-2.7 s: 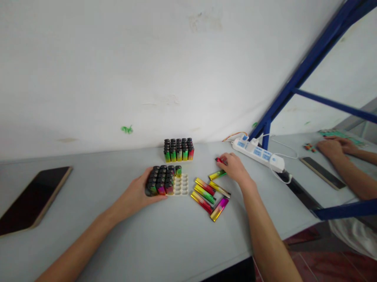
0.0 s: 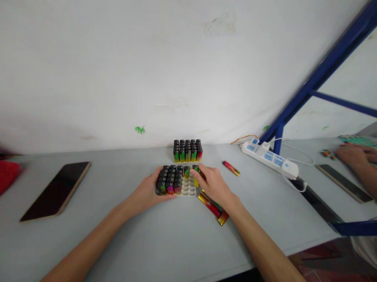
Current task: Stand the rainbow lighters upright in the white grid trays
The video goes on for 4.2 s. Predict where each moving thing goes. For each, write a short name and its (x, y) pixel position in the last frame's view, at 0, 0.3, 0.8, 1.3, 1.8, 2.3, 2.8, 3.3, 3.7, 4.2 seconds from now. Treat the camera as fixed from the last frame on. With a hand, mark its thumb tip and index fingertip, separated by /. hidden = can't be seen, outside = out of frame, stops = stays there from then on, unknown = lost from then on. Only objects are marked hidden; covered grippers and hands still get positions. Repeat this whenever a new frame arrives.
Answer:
green and gold lighter: (196, 174) (189, 174) stops
silver and gold lighter: (226, 192) (226, 192) (226, 192) (226, 191) (227, 168) (208, 163) (201, 173) (202, 173) (200, 170) (193, 176)
right hand: (189, 170)/(196, 179) (186, 177)/(191, 181) (201, 162)/(204, 169) (226, 193)/(224, 191) (221, 170)/(223, 166) (204, 151)/(201, 159) (192, 171)/(204, 181) (193, 171)/(203, 180) (191, 167)/(199, 177) (187, 175)/(199, 185)

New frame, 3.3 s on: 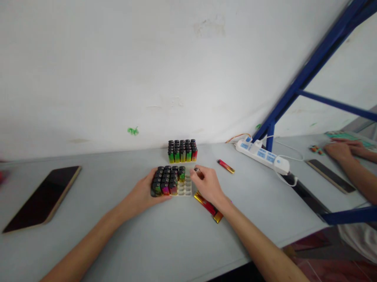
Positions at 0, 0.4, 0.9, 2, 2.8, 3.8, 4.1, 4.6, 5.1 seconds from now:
silver and gold lighter: (197, 172) (195, 170) (188, 176) (181, 178) stops
purple and gold lighter: (219, 216) (219, 216) (219, 216) (222, 214) (197, 167) (203, 166) (205, 166) (202, 170) (197, 176)
right hand: (188, 171)/(198, 180) (186, 167)/(194, 177) (182, 175)/(194, 185) (223, 218)/(221, 215) (199, 165)/(194, 162) (197, 165)/(199, 165) (201, 158)/(200, 166) (197, 155)/(203, 176) unknown

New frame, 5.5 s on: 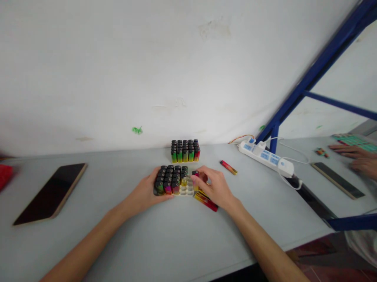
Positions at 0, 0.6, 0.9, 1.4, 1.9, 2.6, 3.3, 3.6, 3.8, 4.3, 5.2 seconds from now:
purple and gold lighter: (196, 179) (186, 184) (187, 184) (183, 182) stops
red and gold lighter: (229, 167) (229, 167) (229, 167) (226, 165) (220, 161) (208, 174) (201, 173) (192, 184) (188, 187) (183, 187) (183, 187)
red and gold lighter: (209, 188) (209, 188) (209, 188) (209, 188) (209, 188) (209, 188) hidden hidden hidden hidden (213, 169)
right hand: (188, 176)/(194, 181) (178, 189)/(185, 188) (179, 189)/(186, 187) (222, 162)/(220, 158) (213, 159)/(214, 158) (194, 166)/(208, 181) (196, 170)/(197, 179) (185, 184)/(194, 192) (179, 192)/(188, 194) (179, 194)/(189, 193) (209, 169)/(206, 171)

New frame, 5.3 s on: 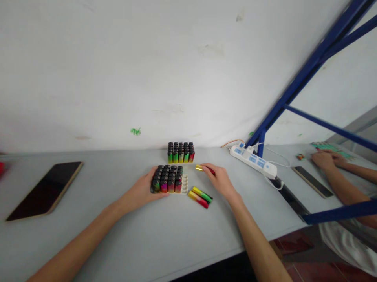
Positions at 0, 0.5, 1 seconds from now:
right hand: (201, 167)/(199, 170) (199, 160)/(199, 170) (191, 162)/(198, 172)

